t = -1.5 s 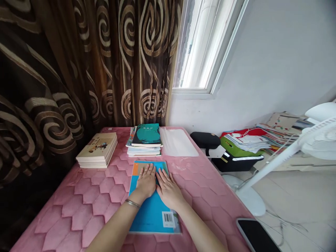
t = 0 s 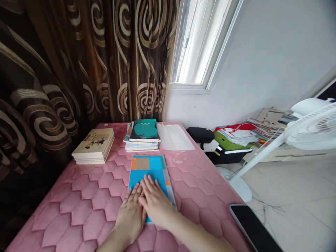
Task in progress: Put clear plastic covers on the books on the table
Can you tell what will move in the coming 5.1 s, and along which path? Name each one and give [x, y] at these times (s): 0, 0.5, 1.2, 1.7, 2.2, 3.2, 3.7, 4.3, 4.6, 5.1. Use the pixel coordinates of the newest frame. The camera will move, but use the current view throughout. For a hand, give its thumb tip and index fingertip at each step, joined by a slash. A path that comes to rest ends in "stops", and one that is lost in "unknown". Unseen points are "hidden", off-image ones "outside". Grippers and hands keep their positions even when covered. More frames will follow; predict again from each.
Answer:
blue math textbook in clear plastic cover: [151, 185] [150, 185] [149, 186] [137, 181] [146, 187] [157, 190] stops
left hand: [145, 206]/[148, 188] [144, 205]/[145, 186] [134, 194]/[131, 197] [140, 179]/[135, 183] [169, 192]/[167, 190] [131, 180]/[132, 174] [158, 172]/[156, 162] [145, 176]/[145, 165] [147, 181]/[146, 169] [147, 181]/[146, 169]
right hand: [142, 194]/[143, 177] [155, 203]/[156, 182] unknown

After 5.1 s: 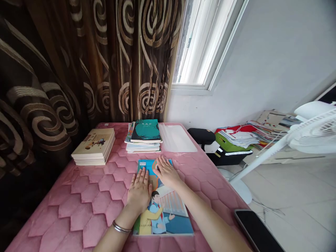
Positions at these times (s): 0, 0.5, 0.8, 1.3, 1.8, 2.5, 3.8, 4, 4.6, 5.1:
blue math textbook in clear plastic cover: [160, 192] [158, 192] [158, 191] [159, 192] [159, 192] [156, 183] [153, 176] [154, 177] [154, 178] [154, 180]
left hand: [150, 184]/[148, 171] [149, 184]/[148, 172] [150, 183]/[149, 171] [150, 219]/[153, 199] [140, 192]/[145, 188] [137, 182]/[142, 181] [136, 174]/[135, 174] [135, 177]/[137, 174] [135, 183]/[139, 180] [135, 184]/[139, 180]
right hand: [154, 169]/[157, 159] [150, 205]/[152, 185] [162, 206]/[159, 187] [164, 204]/[160, 187] [163, 203]/[160, 187] [168, 179]/[169, 171] unknown

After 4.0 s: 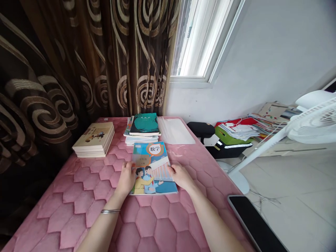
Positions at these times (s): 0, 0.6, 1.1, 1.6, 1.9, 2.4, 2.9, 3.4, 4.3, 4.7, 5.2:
left hand: [134, 167]/[136, 164] [133, 173]/[137, 170] [133, 173]/[137, 170] [133, 173]/[137, 171] [147, 190]/[151, 187] [145, 199]/[149, 192] [130, 199]/[138, 191] [129, 200]/[137, 190] [147, 199]/[151, 192] [131, 198]/[137, 189] [133, 200]/[138, 185]
right hand: [169, 166]/[170, 173] [169, 169]/[171, 175] [169, 170]/[171, 176] [169, 170]/[171, 174] [160, 195]/[158, 186] [158, 198]/[157, 191] [174, 196]/[167, 191] [177, 196]/[169, 191] [157, 198]/[155, 191] [174, 196]/[168, 189] [165, 176]/[166, 177]

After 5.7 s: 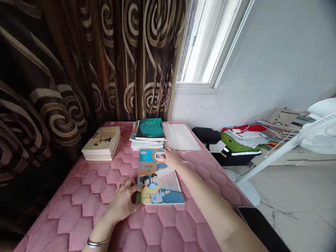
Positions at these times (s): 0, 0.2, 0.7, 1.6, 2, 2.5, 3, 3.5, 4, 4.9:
blue math textbook in clear plastic cover: [156, 174] [155, 175] [153, 179] [160, 170] [160, 166] stops
left hand: [139, 206]/[143, 191] [135, 205]/[140, 192] [125, 201]/[133, 191] unknown
right hand: [161, 155]/[163, 150] [160, 156]/[162, 152] [163, 159]/[166, 154] [187, 175]/[189, 181] [186, 172]/[186, 176] [185, 171]/[184, 172] [189, 173]/[186, 174] [186, 179]/[182, 178] [183, 182]/[182, 179] [179, 182]/[176, 179]

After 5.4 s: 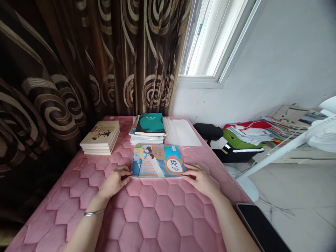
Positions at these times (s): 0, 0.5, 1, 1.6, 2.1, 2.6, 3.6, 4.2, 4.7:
left hand: [131, 176]/[135, 175] [130, 176]/[134, 175] [133, 179]/[138, 169] [130, 177]/[133, 169] [128, 178]/[134, 175] [128, 179]/[133, 177] [127, 179]/[133, 176] [129, 177]/[132, 180] [129, 177]/[131, 181]
right hand: [184, 175]/[181, 174] [184, 173]/[181, 174] [158, 182]/[156, 177] [137, 175]/[138, 176] [139, 176]/[133, 174] [136, 178]/[133, 178] stops

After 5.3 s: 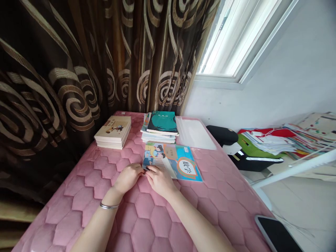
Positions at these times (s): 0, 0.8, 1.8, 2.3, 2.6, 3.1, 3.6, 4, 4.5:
left hand: [141, 173]/[145, 174] [141, 174]/[146, 175] [141, 173]/[143, 173] [141, 170]/[146, 170] [143, 167]/[145, 168] [146, 165]/[147, 166] [146, 164]/[146, 166] [136, 157]/[139, 159] [150, 177]/[151, 178]
right hand: [147, 173]/[145, 175] [149, 174]/[146, 176] [150, 173]/[147, 174] [149, 171]/[147, 173] [150, 169]/[147, 171] [151, 167]/[148, 169] [151, 167]/[148, 159] [147, 174]/[144, 172] [158, 177]/[153, 175]

